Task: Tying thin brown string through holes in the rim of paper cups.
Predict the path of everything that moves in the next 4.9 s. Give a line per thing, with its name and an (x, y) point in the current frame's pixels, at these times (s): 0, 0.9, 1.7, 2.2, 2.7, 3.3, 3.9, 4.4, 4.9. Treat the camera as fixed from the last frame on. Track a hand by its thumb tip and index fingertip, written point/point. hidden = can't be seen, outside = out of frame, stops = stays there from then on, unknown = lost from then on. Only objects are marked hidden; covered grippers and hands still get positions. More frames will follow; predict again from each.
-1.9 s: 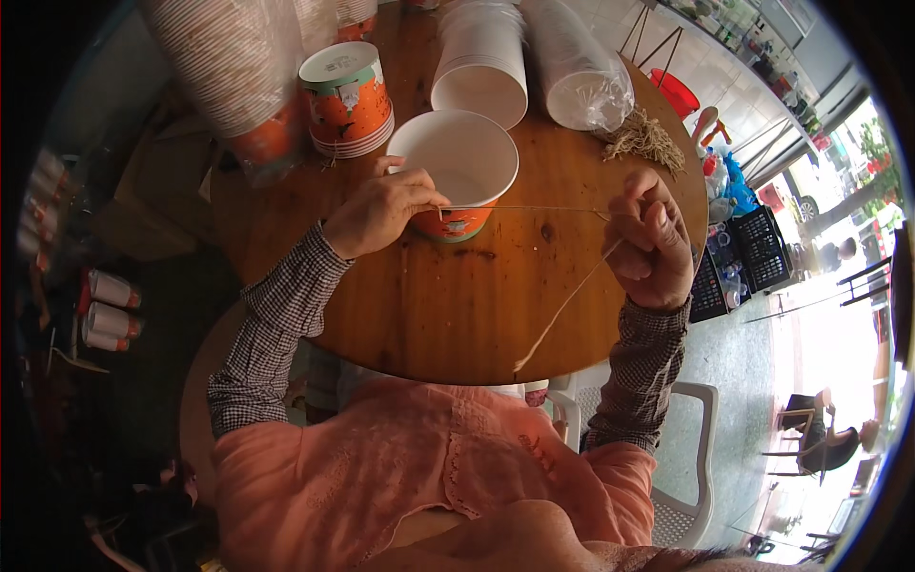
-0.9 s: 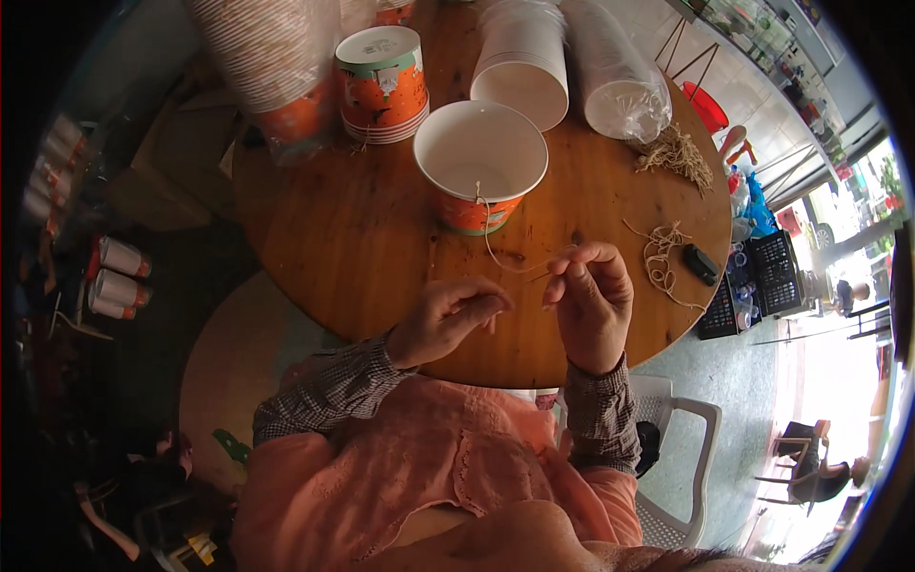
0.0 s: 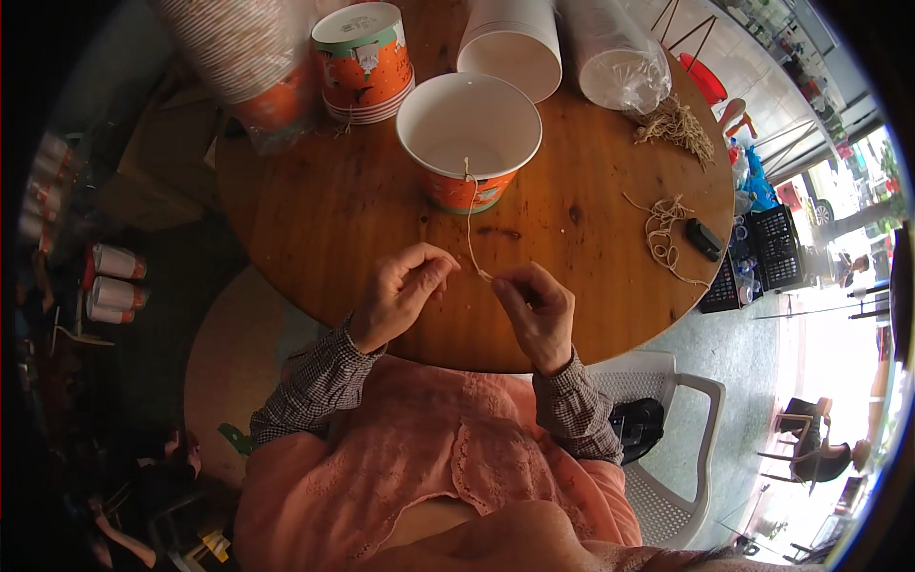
orange paper cup with white interior: (469, 140) (469, 140) (469, 140) (469, 140) (462, 136) (471, 251) (476, 207) (477, 199) (481, 198)
thin brown string: (473, 257) (478, 260) (481, 251) (489, 247) (508, 127) (438, 172) (512, 253) (479, 254) (483, 256)
left hand: (451, 265)/(456, 273) (483, 274)/(473, 277) (487, 273)/(484, 269) (495, 261)/(507, 257) (516, 206)/(529, 176) (411, 263)/(438, 227) (462, 256)/(476, 226) (468, 250)/(479, 220) (474, 256)/(484, 228)
right hand: (498, 285)/(499, 282) (492, 290)/(499, 285) (504, 284)/(510, 279) (533, 238)/(527, 248) (599, 50)/(573, 39) (654, 205)/(647, 199) (522, 265)/(529, 260) (490, 268)/(503, 261) (493, 269)/(507, 261)

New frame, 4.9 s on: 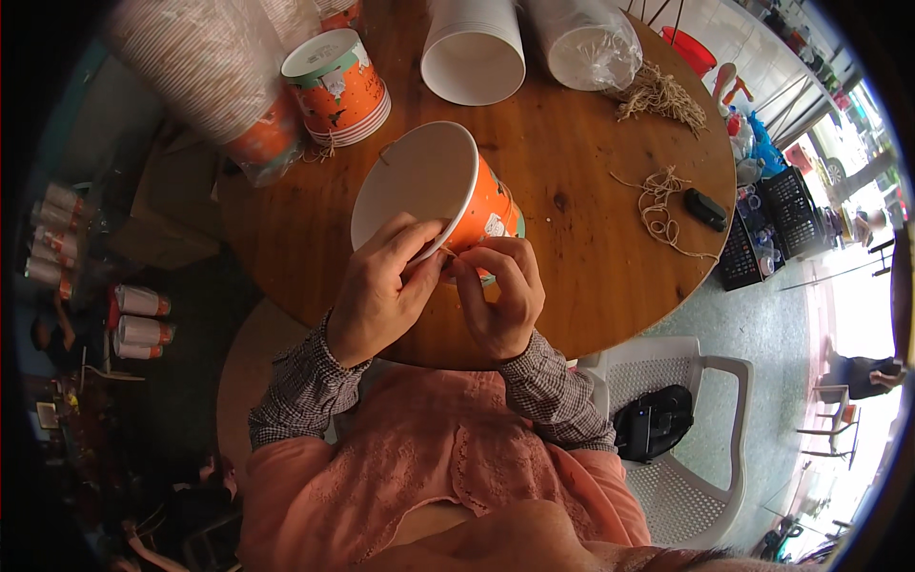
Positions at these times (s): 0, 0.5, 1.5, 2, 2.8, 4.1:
orange paper cup with white interior: (435, 197) (439, 194) (431, 162) (428, 173) (396, 209) (415, 204)
thin brown string: (449, 253) (456, 253) hidden hidden (444, 224) (479, 241)
left hand: (438, 254)/(442, 225) (441, 252)/(448, 231) (469, 227)/(463, 216) (452, 221)/(459, 216) (435, 209)/(441, 213) (458, 263)/(457, 246)
right hand: (463, 265)/(472, 255) (468, 263)/(475, 256) (479, 226)/(484, 215) (470, 233)/(475, 233) (467, 237)/(472, 223) (505, 204)/(508, 205)

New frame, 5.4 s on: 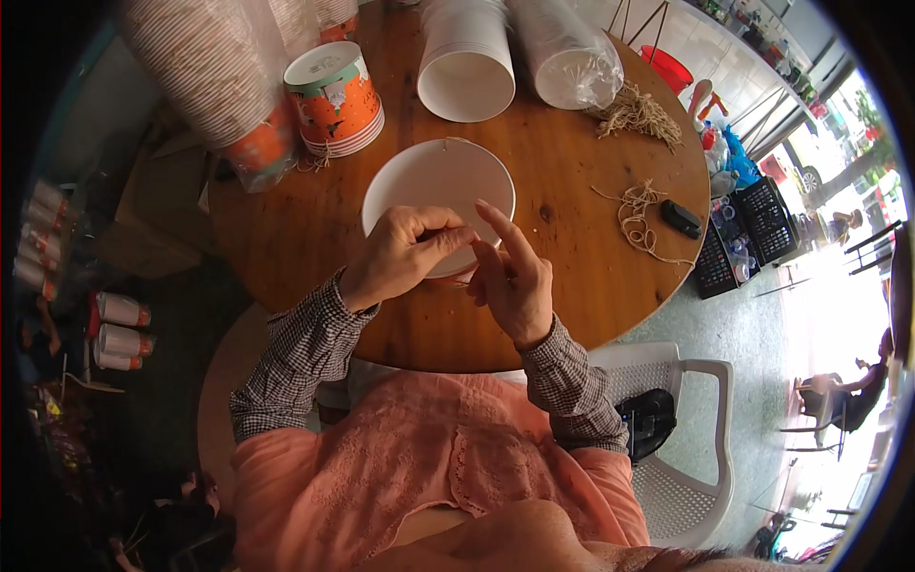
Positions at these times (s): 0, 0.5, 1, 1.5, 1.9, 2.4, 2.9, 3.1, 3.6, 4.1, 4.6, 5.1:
orange paper cup with white interior: (439, 209) (439, 209) (439, 209) (439, 209) (439, 209) (439, 209) (439, 209) (439, 209) (439, 209) (439, 209) (470, 218) (469, 218)
thin brown string: (476, 243) (485, 243) (495, 209) (499, 212) (486, 221) (482, 215) (492, 219) (494, 219) (487, 214) (494, 216) (473, 224) (464, 231)
left hand: (467, 229)/(467, 235) (467, 242)/(488, 217) (472, 218)/(476, 218) (487, 250)/(488, 255) (483, 239)/(489, 247) (483, 241)/(491, 246) (477, 244)/(483, 239) (489, 245)/(490, 240) (486, 224)/(486, 225) (477, 229)/(476, 231) (464, 221)/(466, 219) (441, 227)/(444, 227)
right hand: (477, 253)/(483, 207) (521, 266)/(526, 214) (512, 226)/(515, 217) (509, 209)/(506, 200) (516, 251)/(519, 221) (501, 244)/(505, 234) (514, 217)/(528, 233) (510, 218)/(525, 237) (521, 220)/(513, 211) (519, 220)/(522, 212) (491, 256)/(480, 250) (491, 228)/(482, 214)

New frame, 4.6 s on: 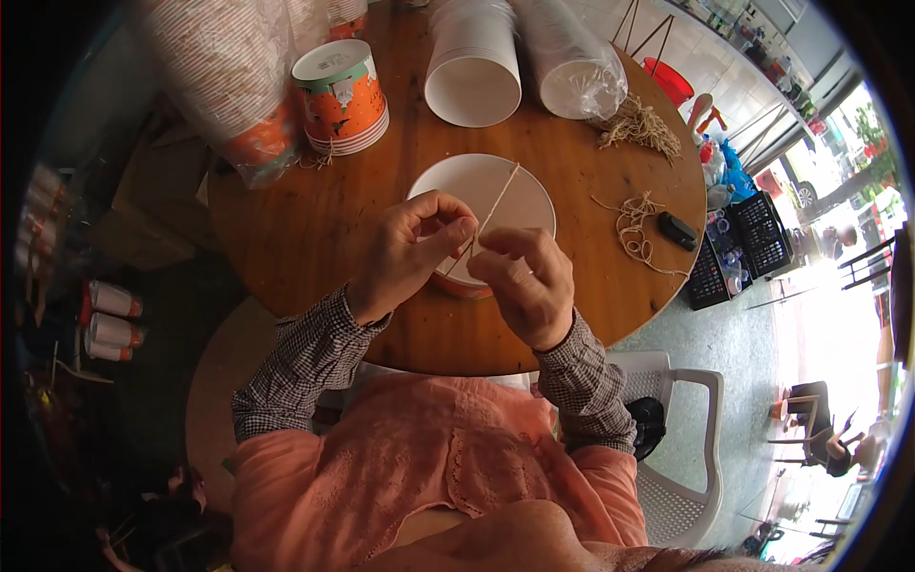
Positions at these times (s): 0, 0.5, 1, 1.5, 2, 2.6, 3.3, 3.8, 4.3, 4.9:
thin brown string: (479, 229) (469, 235) (462, 249) (457, 243) (522, 197) (517, 202) (459, 237) (454, 242) (458, 231) (470, 235)
left hand: (470, 226)/(472, 224) (447, 230)/(449, 231) (455, 227)/(468, 230) (451, 223)/(461, 223) (453, 220)/(457, 214) (451, 229)/(454, 215) (441, 220)/(461, 225) (449, 218)/(464, 224) (446, 234)/(444, 224) (425, 225)/(426, 205)
right hand: (495, 262)/(486, 255) (496, 234)/(489, 220) (464, 232)/(459, 220) (478, 226)/(476, 215) (467, 236)/(471, 231) (468, 241)/(473, 234) (470, 239)/(470, 225) (473, 238)/(470, 222) (475, 244)/(474, 230) (495, 237)/(493, 230)

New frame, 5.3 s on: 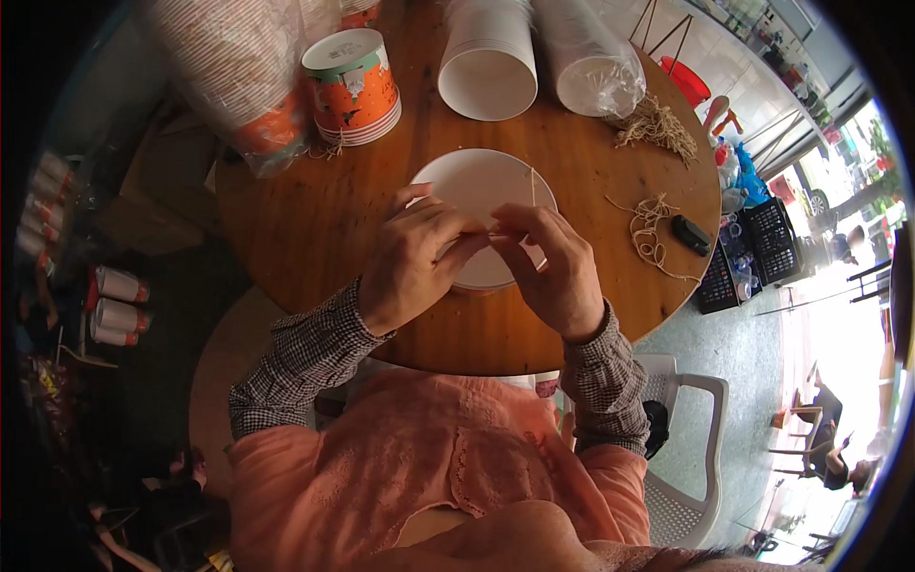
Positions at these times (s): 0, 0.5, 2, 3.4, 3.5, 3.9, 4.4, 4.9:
orange paper cup with white interior: (482, 219) (492, 223) (398, 47) (349, 75) (350, 76) (355, 72) (356, 75) (349, 81)
thin brown string: (490, 235) (511, 240) hidden (343, 129) (342, 137) (343, 135) hidden hidden
short stack of orange paper cups: (352, 89) (352, 89) (352, 89) (352, 89) (352, 89) (362, 99) (364, 106) (359, 115)
left hand: (482, 242)/(481, 226) (451, 266)/(447, 264) (333, 89)/(332, 86) (331, 131)/(332, 129) (324, 134)/(324, 133) (333, 59)/(322, 45) (358, 57)/(340, 51) (312, 130)/(299, 113)
right hand: (507, 241)/(504, 227) (600, 211)/(603, 205) (542, 264)/(541, 244) (535, 268)/(534, 253) stops

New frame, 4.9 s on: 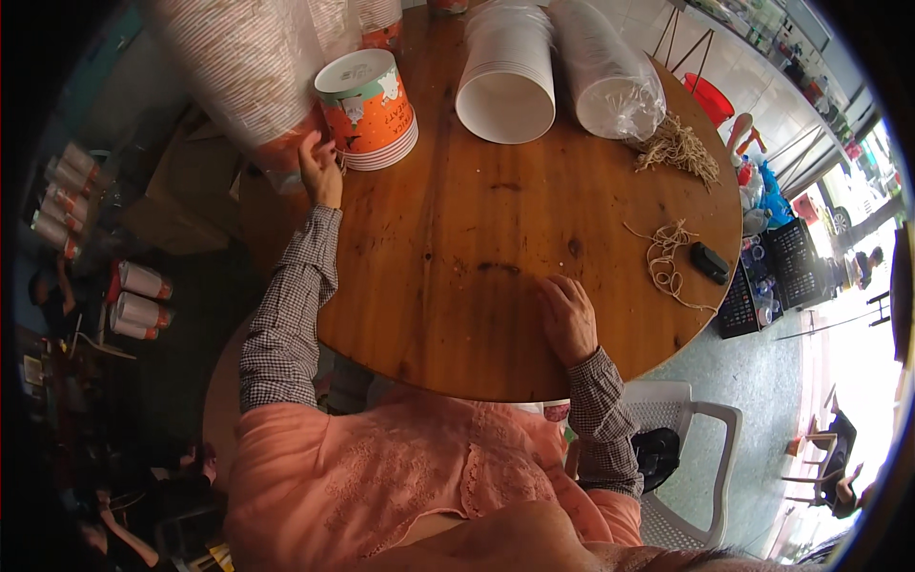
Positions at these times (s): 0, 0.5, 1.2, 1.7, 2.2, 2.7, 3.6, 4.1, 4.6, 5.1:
left hand: (327, 150)/(314, 133) (349, 160)/(338, 150) (368, 156)/(356, 157) (367, 149)/(354, 152) (348, 153)/(347, 155) (353, 167)/(349, 161) (358, 171)/(353, 166) (350, 163)/(350, 153) (350, 185)/(341, 160) (448, 152)/(442, 131)
right hand: (543, 295)/(543, 279) (543, 295)/(543, 281) (545, 295)/(543, 281) (544, 296)/(542, 281) (543, 294)/(541, 281) (543, 294)/(542, 282) (542, 294)/(539, 281) (548, 295)/(546, 283) (543, 295)/(540, 282) (557, 195)/(556, 188)

